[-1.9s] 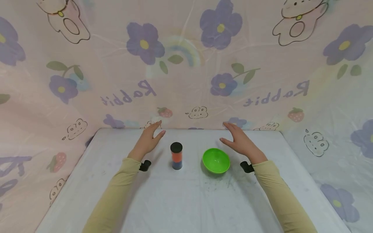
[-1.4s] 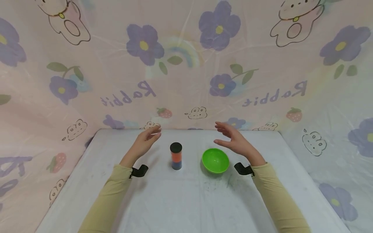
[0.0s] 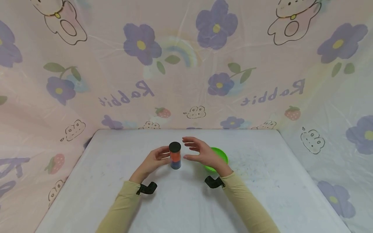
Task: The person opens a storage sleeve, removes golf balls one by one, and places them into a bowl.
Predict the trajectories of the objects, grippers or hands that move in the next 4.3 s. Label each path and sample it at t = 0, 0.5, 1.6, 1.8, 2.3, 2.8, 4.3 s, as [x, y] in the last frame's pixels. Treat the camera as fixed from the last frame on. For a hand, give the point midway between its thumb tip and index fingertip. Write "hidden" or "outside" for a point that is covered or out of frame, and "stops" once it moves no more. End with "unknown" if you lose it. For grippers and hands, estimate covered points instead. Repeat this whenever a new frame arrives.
clear plastic tube: [175, 157] [175, 158] [182, 156] [184, 156] [185, 159] [185, 161] [176, 158]
black round lid: [175, 147] [175, 147] [191, 147] [194, 147] [197, 152] stops
orange golf ball: [175, 154] [175, 154] [185, 152] [188, 152] [191, 156] [192, 158] [182, 153]
orange golf ball: [175, 159] [175, 159] [182, 157] [184, 158] [184, 161] [184, 163] [174, 159]
blue golf ball: [175, 164] [176, 165] [177, 161] [177, 162] [175, 163] [175, 164] [166, 162]
left hand: [173, 154] [177, 156] [186, 157] [187, 157] [189, 161] [189, 164] [178, 159]
right hand: [184, 148] [177, 150] [189, 148] [192, 149] [196, 152] stops

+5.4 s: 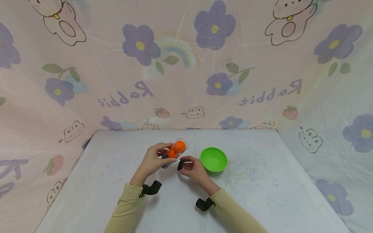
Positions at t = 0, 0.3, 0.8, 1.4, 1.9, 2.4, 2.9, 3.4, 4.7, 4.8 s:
clear plastic tube: [174, 153] [175, 152] [175, 153] [176, 154] [179, 158] [183, 160] [185, 161] [187, 160] [188, 157] [188, 157]
orange golf ball: [180, 147] [181, 147] [181, 148] [181, 150] [186, 155] [190, 159] [193, 159] [196, 159] stops
orange golf ball: [173, 154] [173, 154] [173, 155] [174, 156] [177, 159] [181, 162] [183, 161] [185, 160] [186, 157] [187, 157]
blue golf ball: [166, 158] [166, 158] [166, 158] [166, 159] [169, 161] [173, 162] [176, 161] [178, 160] hidden hidden
left hand: [176, 153] [177, 153] [177, 154] [177, 155] [182, 159] [187, 163] [189, 163] [191, 163] stops
right hand: [181, 166] [179, 166] [181, 167] [183, 166] [192, 156] [199, 157] [200, 158] [203, 158] stops

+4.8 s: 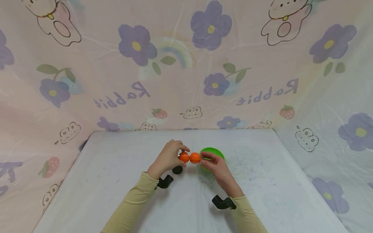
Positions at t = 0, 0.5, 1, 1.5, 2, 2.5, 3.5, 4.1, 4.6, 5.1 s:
orange golf ball: [195, 158] [197, 157] [203, 157] [202, 158] [202, 156] [207, 155] [206, 162] stops
orange golf ball: [184, 157] [186, 156] [192, 157] [189, 159] [183, 161] stops
blue golf ball: hidden hidden [181, 155] [179, 158] [175, 161] stops
right hand: [202, 158] [202, 158] [204, 157] [203, 158] [203, 157] [208, 155] [206, 163] [208, 161] [210, 159] [206, 160]

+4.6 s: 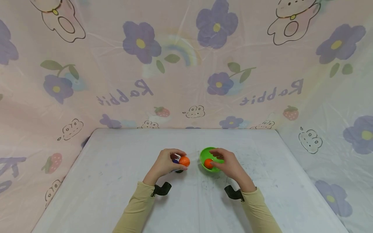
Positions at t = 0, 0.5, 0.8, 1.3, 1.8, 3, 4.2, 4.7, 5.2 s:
orange golf ball: [184, 162] [185, 161] [185, 161] [184, 161] [183, 161] [189, 157] [201, 157] [205, 154] [212, 153]
blue golf ball: [176, 161] [176, 160] [177, 160] [176, 160] [175, 159] [179, 155] [189, 156] [175, 155] [174, 155]
right hand: [212, 159] [208, 160] [204, 159] [202, 159] [201, 160] [202, 159] [204, 156] [208, 155] [215, 153]

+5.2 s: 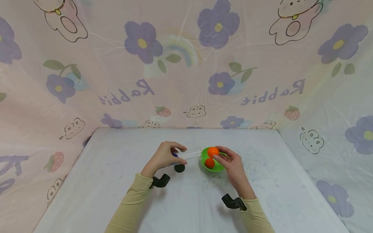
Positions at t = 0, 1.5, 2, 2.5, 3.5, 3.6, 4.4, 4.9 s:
orange golf ball: [213, 153] [212, 163] [212, 164] [208, 159] stops
blue golf ball: [175, 155] [175, 157] [175, 157] [176, 158] [177, 159] [177, 159] [176, 152] [197, 156]
right hand: [216, 153] [215, 165] [214, 166] [215, 163] [206, 159] [205, 159] stops

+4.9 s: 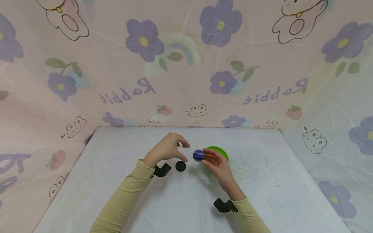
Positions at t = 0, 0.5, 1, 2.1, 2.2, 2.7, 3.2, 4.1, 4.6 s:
clear plastic tube: [187, 152] [187, 153] [186, 153] [182, 157] [182, 157] [182, 157] [181, 157] [179, 155] [176, 147]
blue golf ball: [199, 155] [201, 155] [206, 153] [215, 159] [214, 159] [212, 162] stops
left hand: [190, 155] [190, 156] [190, 156] [184, 162] [184, 162] [183, 161] [183, 161] [181, 158] [178, 147]
right hand: [205, 157] [205, 157] [210, 154] [218, 161] [217, 161] [214, 163] [213, 164] [214, 160] [214, 160]

